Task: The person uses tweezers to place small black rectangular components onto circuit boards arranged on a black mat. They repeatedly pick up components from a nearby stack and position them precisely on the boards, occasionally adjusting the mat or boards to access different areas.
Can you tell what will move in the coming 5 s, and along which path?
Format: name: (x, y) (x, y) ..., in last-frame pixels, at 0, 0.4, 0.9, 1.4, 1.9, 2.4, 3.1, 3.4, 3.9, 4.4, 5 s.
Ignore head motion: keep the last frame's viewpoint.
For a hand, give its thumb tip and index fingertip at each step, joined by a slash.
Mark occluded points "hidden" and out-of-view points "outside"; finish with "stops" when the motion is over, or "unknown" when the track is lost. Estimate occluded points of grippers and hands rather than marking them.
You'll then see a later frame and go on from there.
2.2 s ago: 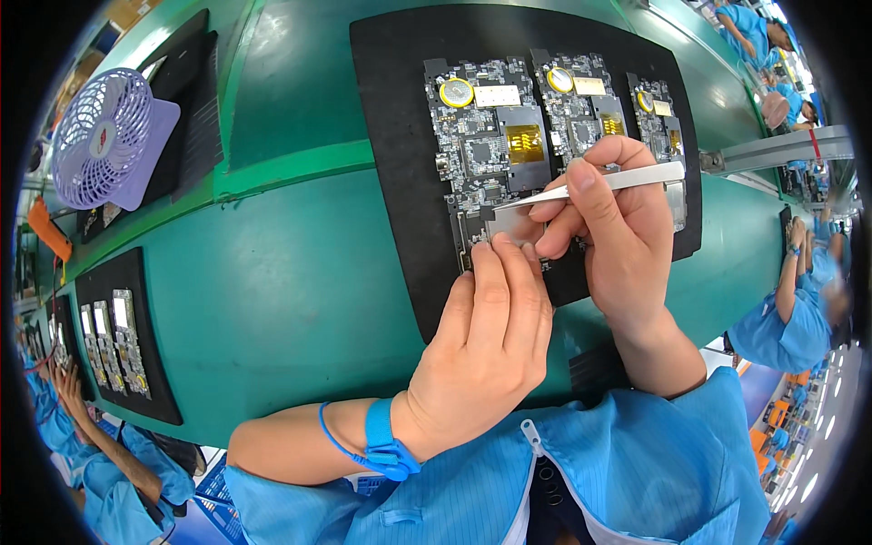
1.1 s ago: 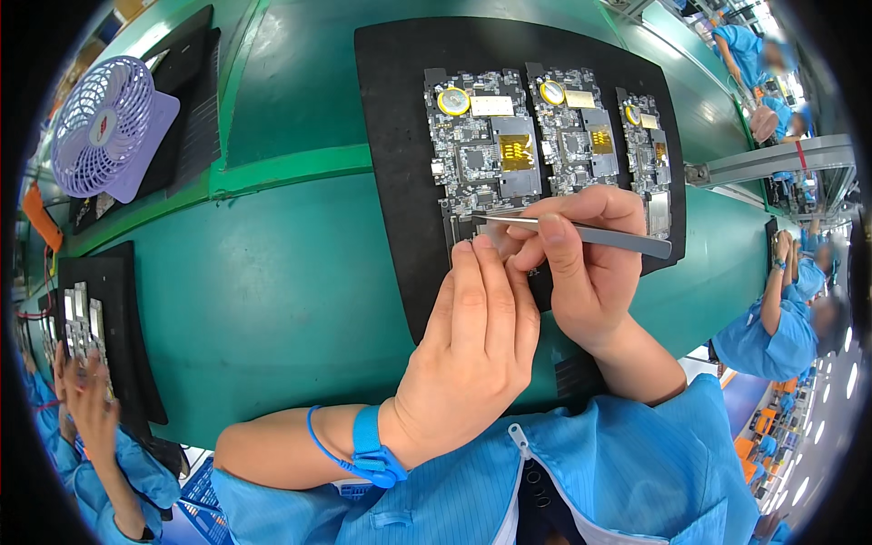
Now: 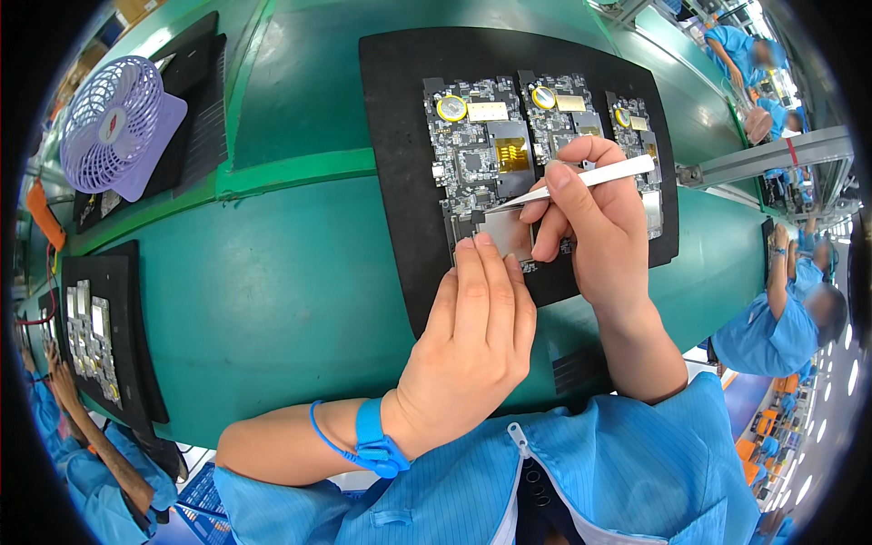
metal tweezers: (579, 180) (581, 182) (583, 192) (582, 208) (584, 208) (584, 214) (586, 214) (584, 220) (579, 232) (565, 249) (697, 207)
right hand: (562, 168)/(561, 153) (587, 161)/(579, 151) (578, 173)/(579, 162) (577, 189)/(583, 174) (576, 191)/(584, 175) (579, 197)/(589, 183) (572, 197)/(585, 179) (558, 204)/(577, 188) (553, 217)/(568, 205) (530, 228)/(548, 214) (683, 209)/(673, 198)

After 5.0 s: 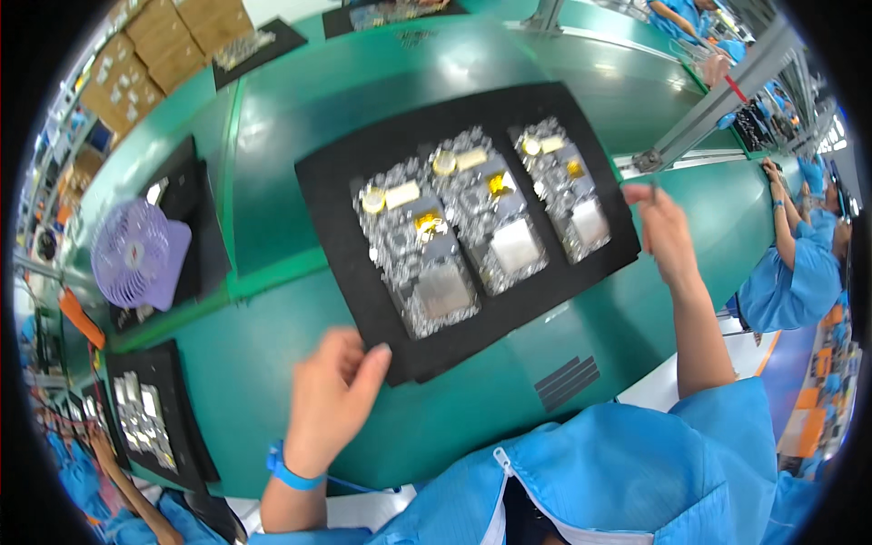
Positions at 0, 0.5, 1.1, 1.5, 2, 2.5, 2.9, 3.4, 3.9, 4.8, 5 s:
metal tweezers: (654, 193) (613, 106) (614, 140) (614, 159) (680, 238) (623, 336) (622, 333) (613, 331) (643, 192) (619, 181) (618, 181)
black foam mat with three circuit boards: (474, 225) (436, 153) (395, 97) stops
black foam mat with three circuit boards: hidden (496, 279) (496, 279) (480, 221) (462, 248) stops
black foam mat with three circuit boards: hidden (511, 323) (511, 323) (494, 331) (470, 371) (470, 371) (470, 371) (470, 371) hidden hidden hidden
small black rectangular pad: hidden hidden hidden hidden hidden (568, 367) (568, 367) (564, 370) (594, 214) (570, 222) (568, 223)
left hand: (384, 353)/(359, 337) (262, 243)/(272, 244) (280, 177)/(265, 187) (351, 261)/(349, 245) (396, 313)/(353, 274) (548, 408)/(563, 380) (549, 410)/(561, 385) (549, 410)/(556, 387) (592, 327)/(603, 286) (587, 283)/(588, 243) (584, 285)/(588, 244)
right hand: (639, 202)/(629, 194) (589, 120)/(587, 124) (484, 81)/(512, 80) (596, 164)/(600, 169) (689, 192)/(659, 181) (608, 332)/(612, 334) (607, 331)/(610, 334) (599, 328)/(602, 333) (644, 174)/(634, 180) (615, 161)/(610, 165) (614, 161)/(609, 165)

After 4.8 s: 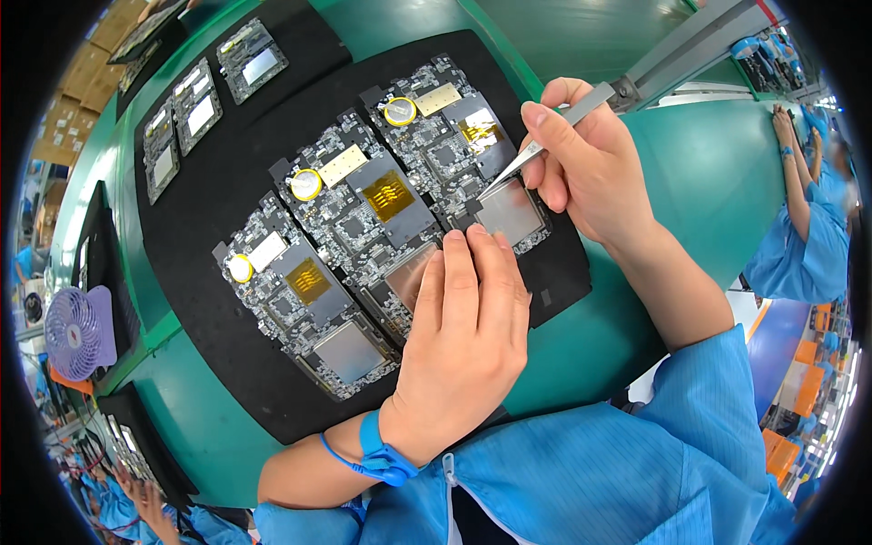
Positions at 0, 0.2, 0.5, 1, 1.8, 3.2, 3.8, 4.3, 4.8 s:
metal tweezers: (548, 138) (547, 138) (557, 142) (572, 196) (558, 388) (562, 293) (476, 188) (473, 185) (509, 270)
small black rectangular pad: hidden hidden hidden hidden (472, 409) (473, 342) (399, 268) stops
left hand: (501, 297)/(492, 246) (497, 299)/(493, 247) (495, 297)/(493, 248) (504, 302)/(496, 245) (466, 456)/(458, 441) (464, 439)/(464, 420) (430, 341)/(428, 304) (431, 337)/(427, 304) (437, 348)/(429, 304)
right hand: (534, 105)/(534, 110) (533, 105)/(533, 110) (532, 124)/(541, 112) (552, 190)/(571, 169) (539, 390)/(558, 362) (562, 255)/(563, 231) (442, 155)/(457, 138) (434, 164)/(453, 142) (448, 269)/(458, 255)

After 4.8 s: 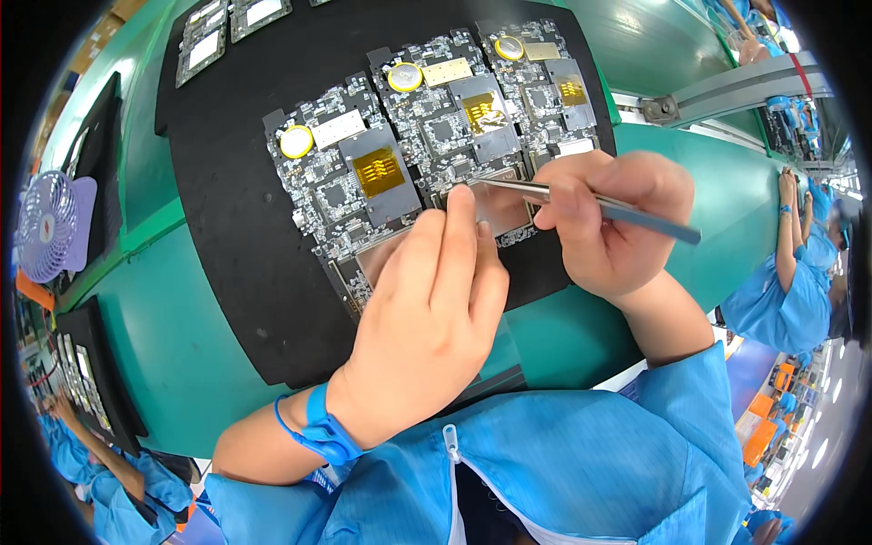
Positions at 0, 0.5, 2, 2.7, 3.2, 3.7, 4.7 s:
metal tweezers: (593, 206) (559, 219) (556, 342) (552, 334) (496, 154) (467, 174) (484, 243)
small black rectangular pad: hidden hidden (477, 367) (481, 372) (394, 240) (375, 250) (369, 255)
left hand: (466, 292)/(477, 239) (471, 296)/(475, 236) (442, 417)/(450, 392) (446, 416)/(456, 394) (397, 327)/(397, 290) (399, 323)/(395, 286) (400, 322)/(400, 292)
right hand: (533, 193)/(546, 183) (510, 207)/(516, 200) (537, 333)/(552, 311) (542, 320)/(549, 295) (472, 122)/(477, 107) (433, 146)/(454, 127) (446, 222)/(468, 220)

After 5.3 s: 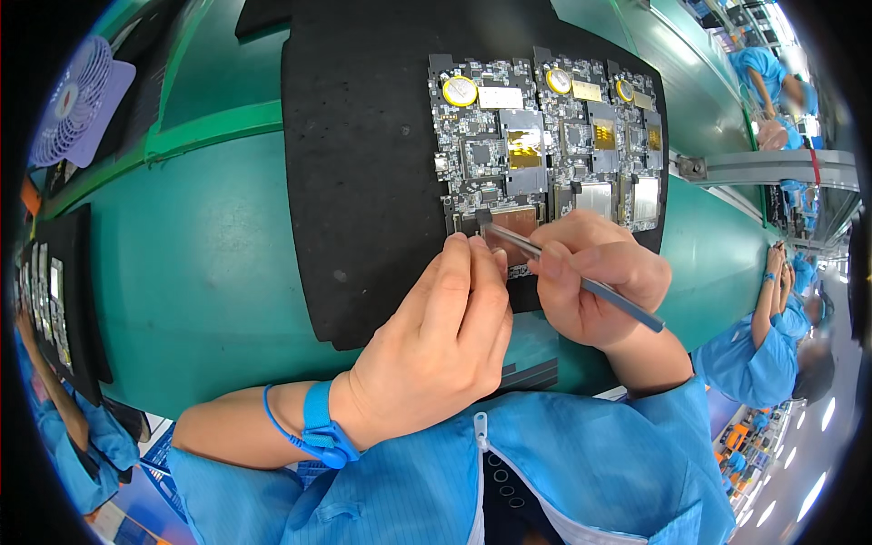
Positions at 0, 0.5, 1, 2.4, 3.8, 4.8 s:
metal tweezers: (575, 277) (563, 283) (576, 282) hidden (573, 345) (649, 162)
black foam mat with three circuit boards: (488, 163) (488, 163) (488, 163) outside outside outside
small black rectangular pad: hidden hidden hidden hidden (492, 362) (593, 191)
left hand: (470, 302)/(491, 263) (469, 307)/(484, 271) (469, 307)/(486, 269) outside (473, 406)/(482, 385) (556, 262)/(587, 235)
right hand: (535, 255)/(549, 262) (517, 274)/(535, 272) (556, 272)/(578, 271) outside (562, 346)/(559, 339) (661, 141)/(646, 132)

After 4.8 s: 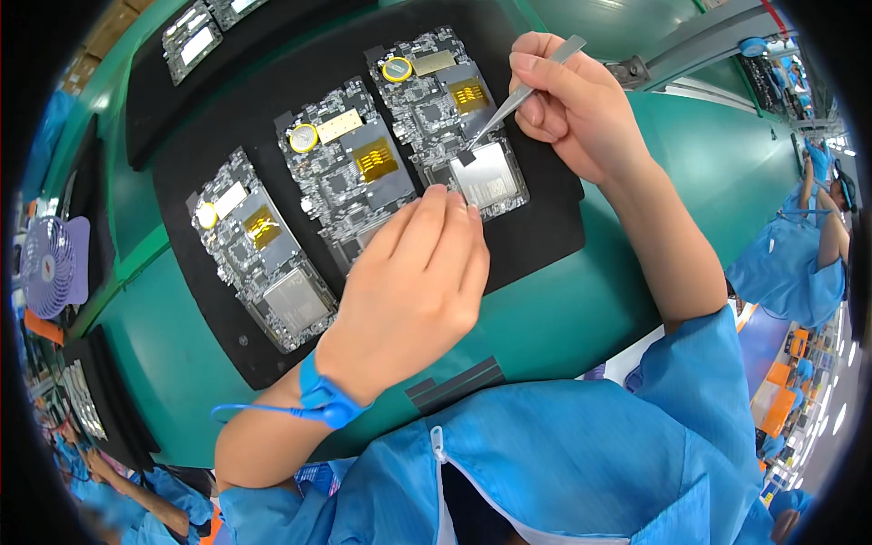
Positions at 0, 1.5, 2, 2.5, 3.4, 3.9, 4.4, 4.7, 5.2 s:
metal tweezers: (527, 89) (535, 108) (549, 150) (560, 152) (513, 352) (505, 351) (473, 156) (457, 169) (456, 172)
small black rectangular pad: (466, 157) hidden (446, 164) (446, 164) hidden hidden hidden hidden hidden
small black rectangular pad: hidden hidden hidden hidden (433, 375) (435, 375) (377, 218) (368, 231) (371, 233)
left hand: (452, 254)/(474, 212) (457, 247)/(472, 218) (461, 260)/(473, 210) (463, 290)/(476, 241) (425, 414)/(422, 389) (426, 413)/(421, 390) (379, 324)/(373, 281) (377, 304)/(374, 265) (378, 301)/(377, 265)
right hand: (524, 56)/(510, 55) (515, 87)/(517, 76) (531, 138)/(553, 108) (552, 139)/(575, 108) (495, 357)/(506, 327) (491, 352)/(498, 323) (470, 128)/(469, 112) (440, 141)/(449, 119) (439, 146)/(450, 122)

